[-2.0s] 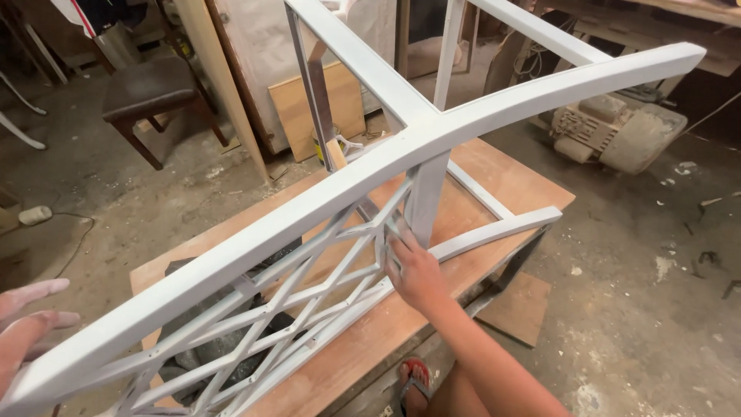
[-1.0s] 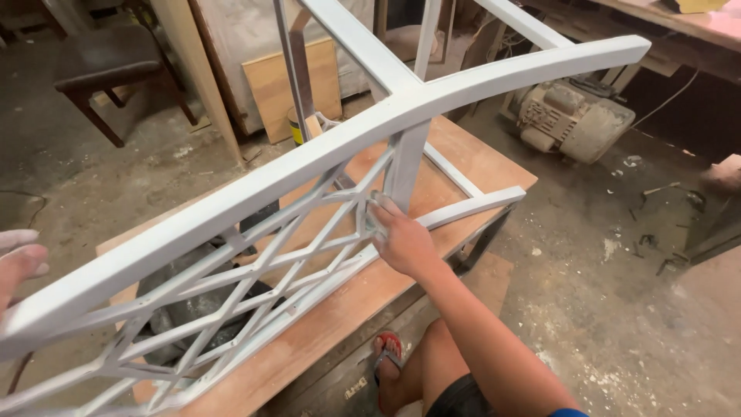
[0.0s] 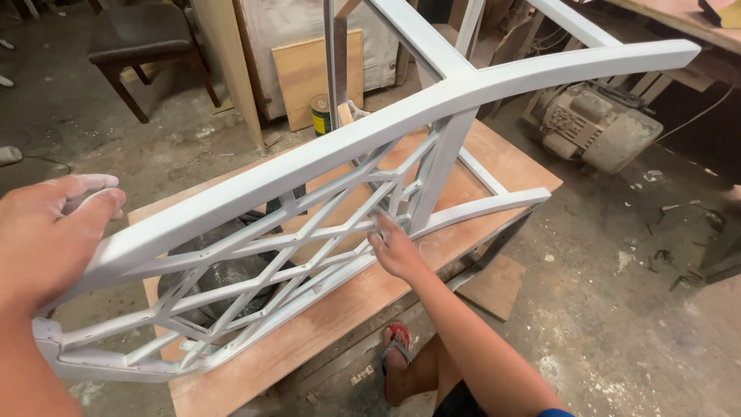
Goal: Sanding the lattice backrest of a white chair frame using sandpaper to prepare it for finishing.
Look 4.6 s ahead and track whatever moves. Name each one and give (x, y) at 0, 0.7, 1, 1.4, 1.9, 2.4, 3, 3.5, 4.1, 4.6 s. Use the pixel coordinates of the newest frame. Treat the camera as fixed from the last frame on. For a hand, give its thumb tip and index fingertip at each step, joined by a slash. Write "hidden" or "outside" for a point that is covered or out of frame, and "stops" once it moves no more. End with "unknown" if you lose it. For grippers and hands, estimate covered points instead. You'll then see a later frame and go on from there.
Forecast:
folded piece of sandpaper: (380, 224) (374, 234) (378, 232) (358, 244) (381, 235) (395, 237) (344, 250) (319, 253) (327, 254) (325, 239)
left hand: (113, 190)/(117, 187) (102, 193)/(122, 189) (104, 190)/(121, 189) (105, 186)/(120, 186) (92, 189)/(108, 183) (99, 184)/(114, 187) (112, 192)/(121, 206) (108, 196)/(121, 198) (109, 197)/(119, 223) (109, 196)/(124, 203)
right hand: (370, 233)/(374, 221) (363, 244)/(367, 218) (360, 250)/(368, 216) (350, 258)/(368, 214) (372, 253)/(366, 215) (390, 246)/(380, 217) (328, 267)/(329, 223) (318, 268)/(319, 230) (331, 262)/(323, 228) (325, 249)/(321, 224)

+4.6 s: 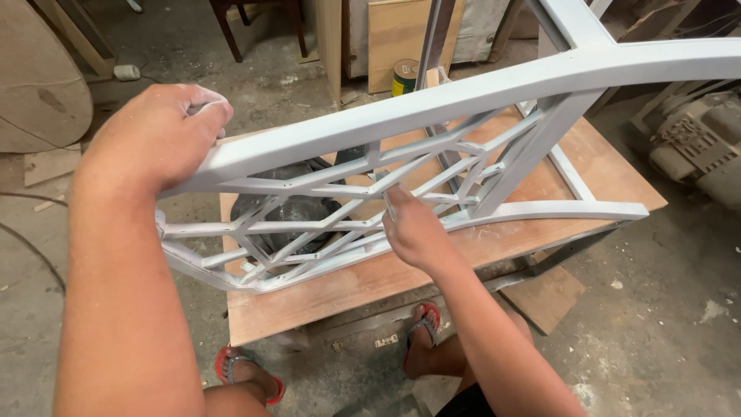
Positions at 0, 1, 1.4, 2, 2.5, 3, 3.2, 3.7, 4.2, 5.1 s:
folded piece of sandpaper: (389, 202) (401, 199) (408, 200) (398, 211) (391, 210) (411, 212) (390, 212) (402, 210) (459, 290) (434, 190)
left hand: (217, 111)/(225, 121) (202, 103)/(215, 110) (194, 109)/(206, 106) (185, 115)/(198, 107) (198, 109)/(210, 105) (205, 106)/(216, 110) (206, 106)/(217, 113) (190, 110)/(211, 104) (464, 316)/(454, 248) (458, 212)/(428, 176)
right hand: (387, 212)/(388, 186) (397, 214)/(396, 187) (409, 216)/(401, 189) (388, 228)/(394, 196) (386, 210)/(386, 191) (406, 219)/(398, 193) (390, 216)/(386, 192) (398, 229)/(398, 190) (467, 278)/(472, 281) (596, 3)/(616, 16)

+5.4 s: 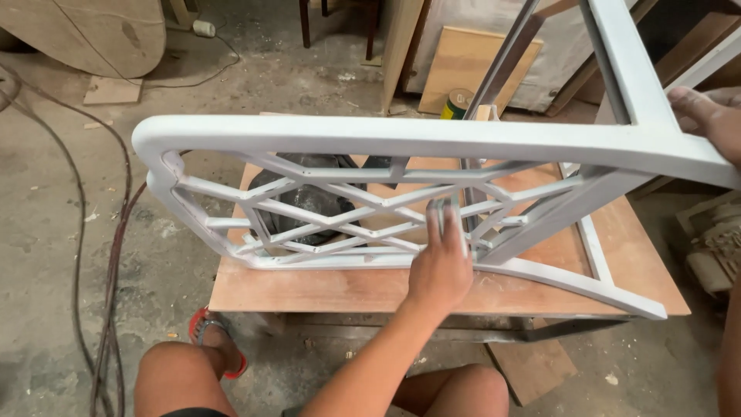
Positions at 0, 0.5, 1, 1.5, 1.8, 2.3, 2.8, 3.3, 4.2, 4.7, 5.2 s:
folded piece of sandpaper: (447, 220) (457, 223) (492, 218) (503, 232) (487, 216) (494, 230) (481, 231) (476, 231) (437, 312) (443, 300) (499, 201)
left hand: (469, 247)/(450, 208) (470, 256)/(462, 212) (497, 238)/(494, 206) (521, 265)/(499, 206) (531, 260)/(498, 206) (505, 264)/(482, 203) (487, 264)/(476, 207) (493, 266)/(467, 211) (431, 310)/(428, 318) (412, 298)/(417, 285) (347, 80)/(324, 46)
right hand: (671, 86)/(664, 106) (674, 94)/(659, 120) (678, 91)/(682, 111) (682, 86)/(692, 104) (686, 92)/(691, 107) (683, 92)/(686, 110) (685, 92)/(688, 109) (687, 92)/(690, 108) (714, 90)/(703, 101) (454, 321)/(429, 309) (487, 221)/(496, 182)

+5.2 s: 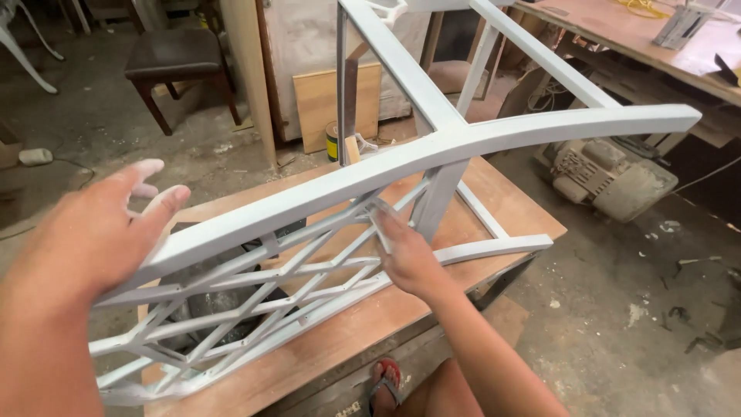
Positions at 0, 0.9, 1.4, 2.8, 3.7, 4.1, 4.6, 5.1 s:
folded piece of sandpaper: (380, 222) (400, 250) (378, 217) (375, 215) (366, 239) (395, 217) (412, 195) (425, 223)
left hand: (182, 190)/(149, 163) (178, 189)/(149, 189) (171, 194)/(163, 192) (168, 193)/(160, 194) (162, 192)/(158, 193) (167, 189)/(158, 190) stops
right hand: (378, 244)/(371, 208) (402, 268)/(383, 230) (397, 249)/(374, 212) (389, 240)/(371, 212) (372, 258)/(360, 214) (415, 237)/(378, 198) (412, 215)/(408, 183) (422, 246)/(419, 201)

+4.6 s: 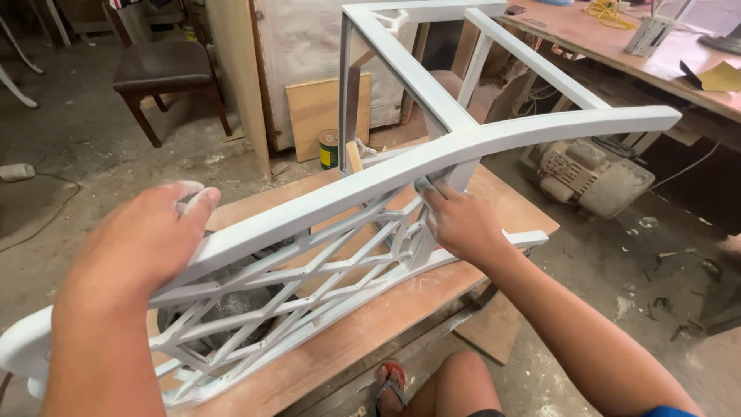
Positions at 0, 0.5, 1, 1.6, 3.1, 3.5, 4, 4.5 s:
folded piece of sandpaper: (425, 192) (441, 217) (428, 196) (428, 198) (446, 214) (427, 195) (415, 202) (420, 206)
right hand: (426, 211)/(420, 181) (440, 240)/(434, 198) (431, 221)/(427, 185) (425, 218)/(421, 183) (450, 244)/(444, 216) (429, 212)/(423, 187) (412, 234)/(405, 199) (424, 242)/(412, 211)

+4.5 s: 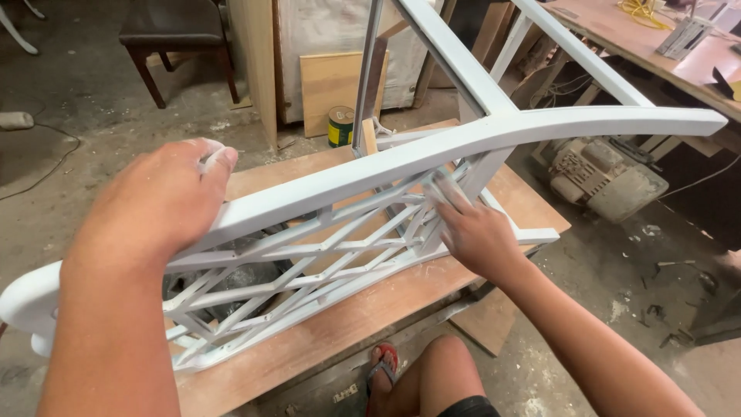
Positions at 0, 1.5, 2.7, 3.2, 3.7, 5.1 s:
folded piece of sandpaper: (441, 191) (439, 190) (416, 220) (381, 239) (369, 274) (356, 221)
left hand: (227, 150)/(213, 152) (227, 152)/(217, 158) (230, 151)/(218, 159) (229, 157)/(223, 159) (230, 159)/(224, 166) (228, 163)/(222, 173)
right hand: (442, 229)/(431, 196) (437, 217)/(433, 177) (409, 247)/(415, 197) (406, 247)/(398, 210) (366, 299)/(350, 260) (368, 250)/(358, 207)

